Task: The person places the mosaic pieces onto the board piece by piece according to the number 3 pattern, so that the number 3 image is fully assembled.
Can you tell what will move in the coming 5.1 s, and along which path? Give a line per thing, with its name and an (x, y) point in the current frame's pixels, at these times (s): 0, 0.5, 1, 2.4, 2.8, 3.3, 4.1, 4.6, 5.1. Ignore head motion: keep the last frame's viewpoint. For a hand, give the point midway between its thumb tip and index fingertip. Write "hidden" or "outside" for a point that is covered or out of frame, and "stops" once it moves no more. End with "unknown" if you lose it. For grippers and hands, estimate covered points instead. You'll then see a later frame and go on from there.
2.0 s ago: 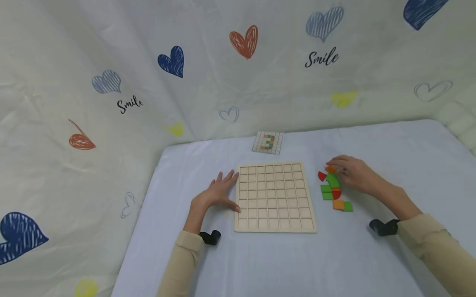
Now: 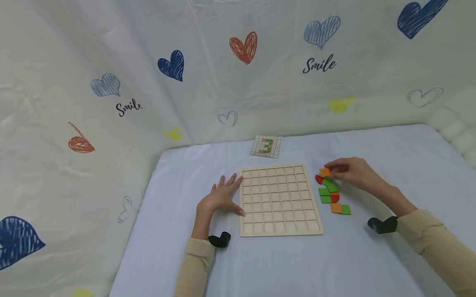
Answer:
orange square tile: (324, 172) (311, 172) (293, 174) (263, 179) stops
right hand: (333, 173) (320, 173) (302, 175) (270, 179) (271, 179) (272, 178) (297, 171) (321, 174) (331, 181)

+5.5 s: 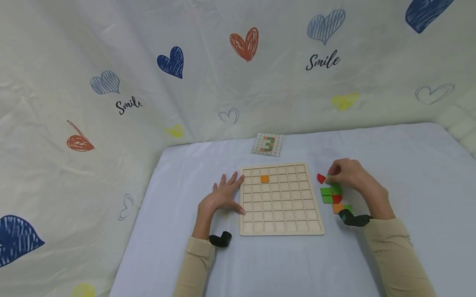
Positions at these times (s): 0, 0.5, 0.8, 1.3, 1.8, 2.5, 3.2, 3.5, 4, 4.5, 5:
green square tile: (329, 181) (319, 175) (308, 172) (298, 172) (286, 171) (276, 177) stops
right hand: (336, 179) (328, 173) (316, 173) (306, 172) (295, 171) (284, 176) (281, 178) (281, 179) (282, 178) (295, 178) (322, 181)

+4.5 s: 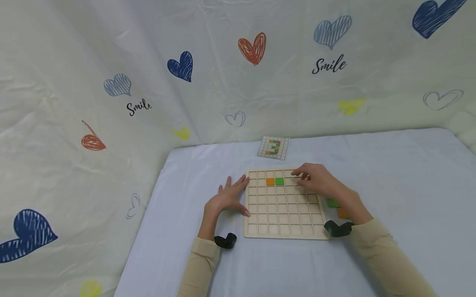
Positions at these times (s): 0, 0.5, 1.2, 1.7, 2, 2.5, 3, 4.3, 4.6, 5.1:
red quarter-circle tile: (325, 180) (325, 180) (325, 180) (325, 180) (325, 180) (325, 180) (325, 180) (324, 177) (320, 176) (311, 176)
right hand: (301, 180) (328, 184) (345, 192) (347, 193) (346, 191) (345, 190) (343, 190) (329, 181) (324, 177) (317, 179)

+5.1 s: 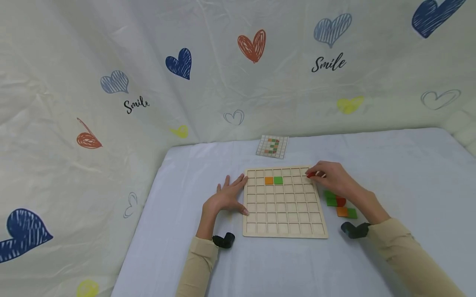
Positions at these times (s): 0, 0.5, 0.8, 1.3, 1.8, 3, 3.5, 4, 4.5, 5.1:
red quarter-circle tile: (310, 175) (301, 178) (295, 178) (287, 180) stops
green square tile: (329, 195) (329, 195) (329, 195) (329, 195) (329, 195) (329, 195) (329, 195) (329, 194) (328, 191) (314, 187)
right hand: (316, 178) (306, 178) (298, 177) (292, 178) (293, 178) (326, 186) (334, 193) (333, 195) (334, 188) (323, 188)

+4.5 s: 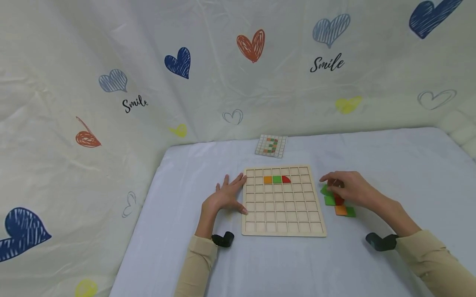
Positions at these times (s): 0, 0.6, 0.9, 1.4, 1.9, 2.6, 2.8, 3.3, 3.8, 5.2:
green square tile: (326, 190) (313, 186) (304, 185) (294, 186) (289, 187) stops
right hand: (332, 187) (321, 187) (312, 186) (302, 185) (297, 188) (297, 187) (299, 185) (311, 185) (326, 189) (352, 197)

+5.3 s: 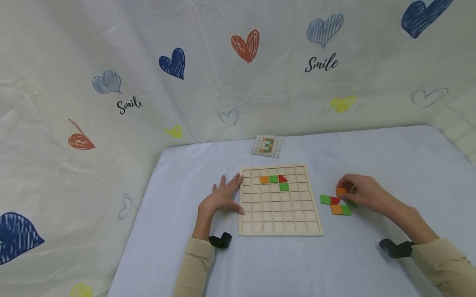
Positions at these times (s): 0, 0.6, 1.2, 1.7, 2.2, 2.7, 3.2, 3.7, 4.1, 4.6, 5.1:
orange square tile: (341, 191) (327, 188) (307, 187) (295, 189) (288, 193) (285, 195) stops
right hand: (347, 194) (334, 188) (317, 187) (304, 191) (297, 194) (294, 196) (294, 196) (308, 195) (324, 196) (333, 201) (332, 201)

